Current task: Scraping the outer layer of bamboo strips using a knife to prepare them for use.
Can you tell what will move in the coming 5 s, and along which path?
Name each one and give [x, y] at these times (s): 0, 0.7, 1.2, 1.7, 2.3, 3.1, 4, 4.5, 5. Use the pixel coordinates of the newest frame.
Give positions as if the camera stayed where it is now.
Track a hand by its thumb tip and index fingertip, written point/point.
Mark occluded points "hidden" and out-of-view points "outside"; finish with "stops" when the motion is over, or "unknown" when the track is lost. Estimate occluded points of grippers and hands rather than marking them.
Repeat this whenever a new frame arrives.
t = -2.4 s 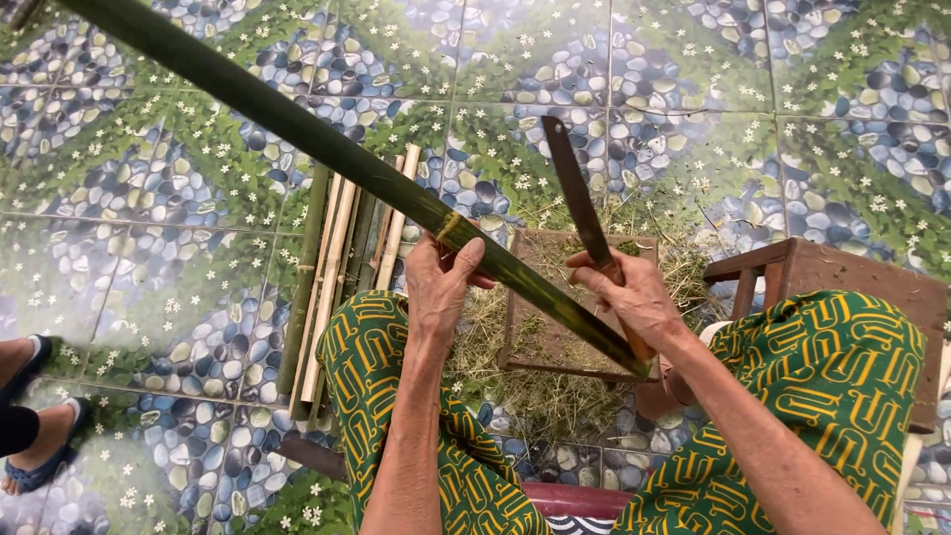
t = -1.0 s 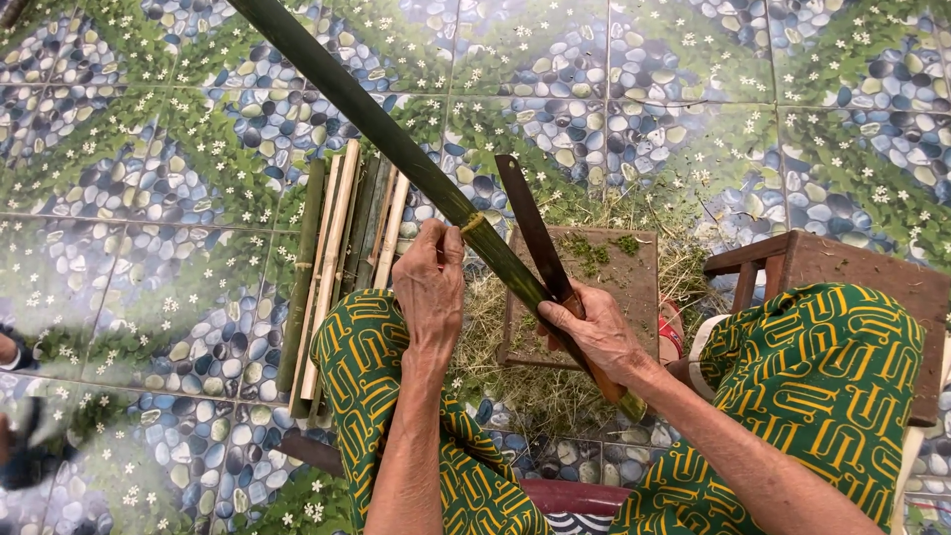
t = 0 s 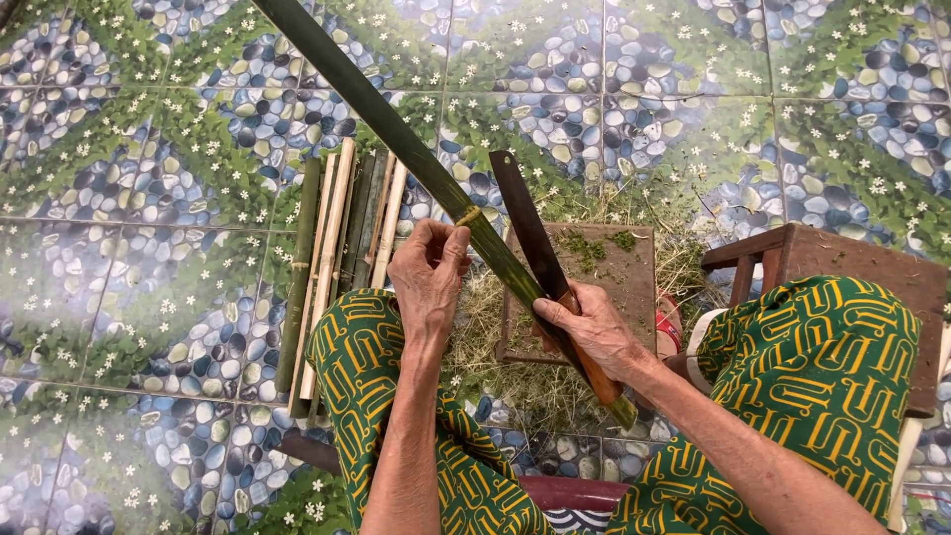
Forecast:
long split bamboo strip: [453, 201] [482, 202] [540, 243] [599, 241] [562, 219] [538, 243] [567, 321] [528, 267] [487, 247]
knife with orange wooden handle: [550, 276] [557, 266] [590, 287] [625, 273] [597, 272] [630, 227] [654, 252] [625, 284] [610, 294]
left hand: [463, 226]/[460, 246] [490, 243]/[487, 256] [481, 232]/[473, 250] [482, 237]/[475, 246] [541, 270]/[524, 253] [547, 287]/[549, 262] [623, 319]/[617, 271] [560, 267]/[558, 261] [504, 245]/[505, 242]
right hand: [530, 302]/[537, 309] [536, 289]/[539, 291] [567, 296]/[570, 297] [601, 276]/[604, 276] [572, 276]/[578, 273] [595, 253]/[592, 238] [632, 230]/[635, 247] [609, 256]/[608, 267] [607, 282]/[600, 271]

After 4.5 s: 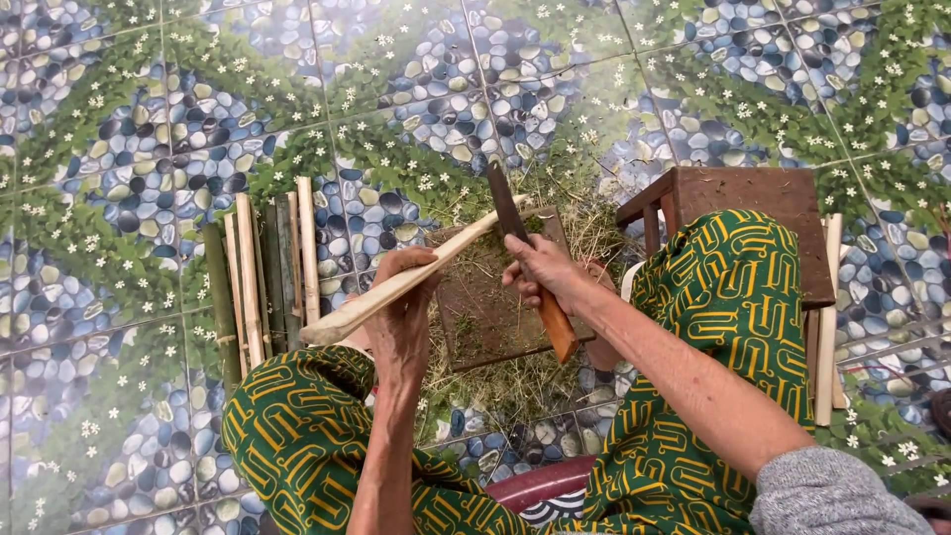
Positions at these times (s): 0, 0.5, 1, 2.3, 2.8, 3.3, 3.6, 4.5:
long split bamboo strip: [409, 276] [365, 268] [331, 271] [362, 274] [368, 276] [380, 279] [379, 278] [346, 285]
knife with orange wooden handle: [526, 260] [517, 272] [525, 264] [509, 295] [499, 306] [493, 312] [496, 306] [503, 258]
left hand: [440, 267]/[436, 262] [383, 262]/[382, 259] [299, 282]/[302, 277] [321, 273]/[319, 274] [325, 276]/[321, 277] [341, 278]/[333, 278] [343, 280]/[334, 279] [276, 278]/[294, 288]
right hand: [502, 238]/[508, 248] [509, 263]/[502, 254] [517, 249]/[514, 247] [494, 275]/[492, 278] [488, 281]/[488, 286] [482, 286]/[478, 287] [486, 280]/[479, 286] [488, 264]/[499, 242]

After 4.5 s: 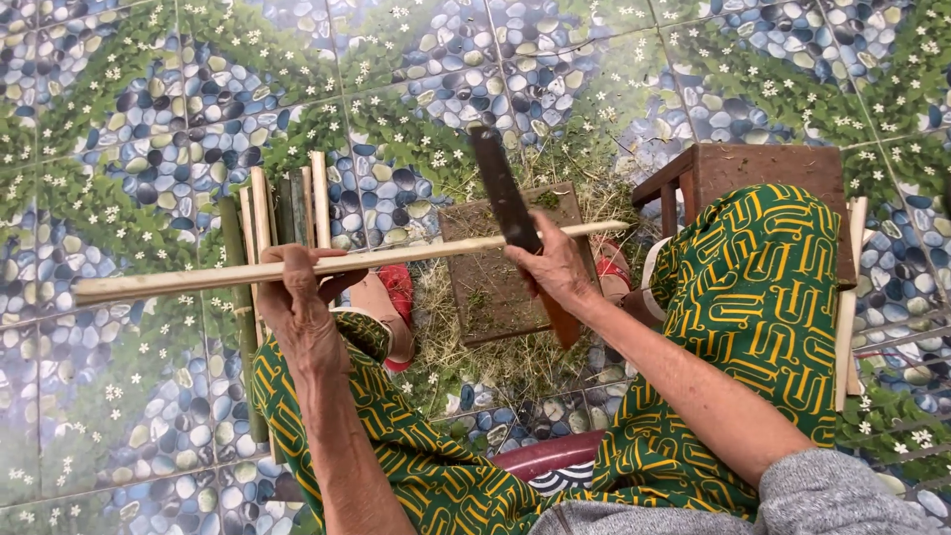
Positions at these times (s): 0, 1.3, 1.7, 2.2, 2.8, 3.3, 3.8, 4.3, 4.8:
long split bamboo strip: [364, 260] [361, 263] [367, 297] [331, 333] [350, 318] [366, 304] [366, 295] [371, 320] [370, 343]
knife with orange wooden handle: [522, 238] [471, 261] [458, 288] [492, 287] [477, 294] [515, 253] [507, 246] [515, 239] [507, 223]
left hand: [295, 251]/[312, 262] [380, 257]/[373, 249] [341, 310]/[302, 299] [362, 324]/[329, 316] [336, 328]/[293, 319] [285, 344]/[233, 349] [237, 344]/[183, 353] [286, 390]/[235, 381] [282, 409]/[261, 397]
right hand: [506, 244]/[518, 221] [518, 289]/[489, 238] [512, 335]/[486, 269] [523, 314]/[498, 273] [512, 305]/[494, 271] [535, 270]/[532, 272] [526, 261]/[523, 245] [533, 252]/[536, 256] [517, 237]/[536, 271]

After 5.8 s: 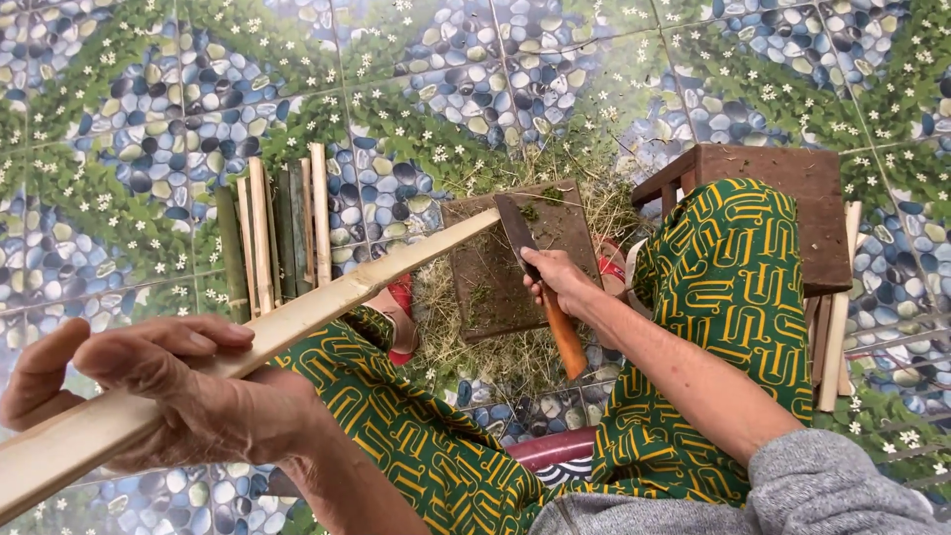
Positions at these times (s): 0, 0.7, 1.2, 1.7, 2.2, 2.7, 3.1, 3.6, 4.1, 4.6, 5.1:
long split bamboo strip: [312, 309] [310, 305] [295, 319] [280, 326] [281, 328] [268, 325] [290, 300] [325, 295] [311, 296] [296, 305] [280, 313]
knife with orange wooden handle: [539, 281] [522, 287] [499, 302] [481, 308] [487, 310] [443, 327] [531, 275] [537, 279] [520, 284] [509, 283] [484, 292]
left hand: [103, 357]/[65, 343] [46, 411]/[90, 364] [34, 431]/[94, 382] [30, 438]/[92, 381] [33, 424]/[94, 374] [31, 423]/[60, 371] [29, 440]/[40, 338] [52, 455]/[112, 386] [40, 446]/[109, 382] [33, 440]/[108, 378] [29, 451]/[118, 377]
right hand: [524, 254]/[524, 268] [505, 259]/[509, 271] [475, 276]/[473, 289] [462, 283]/[472, 303] [466, 285]/[472, 302] [431, 319]/[433, 332] [513, 248]/[519, 262] [523, 246]/[526, 260] [503, 259]/[509, 272] [487, 255]/[493, 272] [462, 269]/[466, 282]

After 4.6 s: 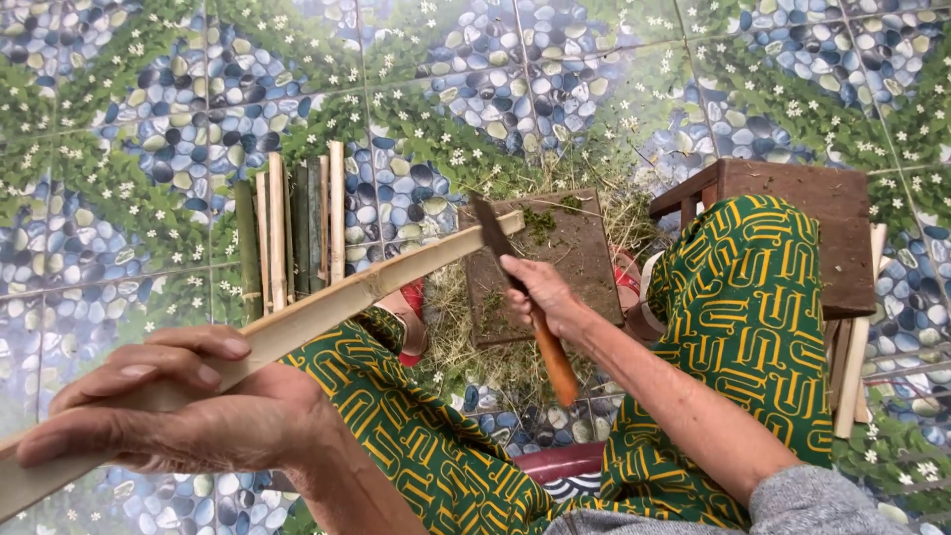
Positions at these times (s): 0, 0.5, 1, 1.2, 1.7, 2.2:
long split bamboo strip: [319, 312] [305, 321] [292, 325] [304, 321] [329, 309] [346, 300]
knife with orange wooden handle: [522, 290] [497, 299] [453, 319] [510, 290] [501, 293] [538, 285]
left hand: [60, 448]/[131, 381] [57, 460]/[142, 382] [59, 458]/[136, 369] [51, 466]/[113, 375] [42, 496]/[143, 393] [65, 453]/[134, 383]
right hand: [501, 261]/[505, 278] [476, 275]/[480, 288] [440, 314]/[451, 326] [489, 265]/[490, 280] [487, 274]/[493, 288] [527, 253]/[526, 270]

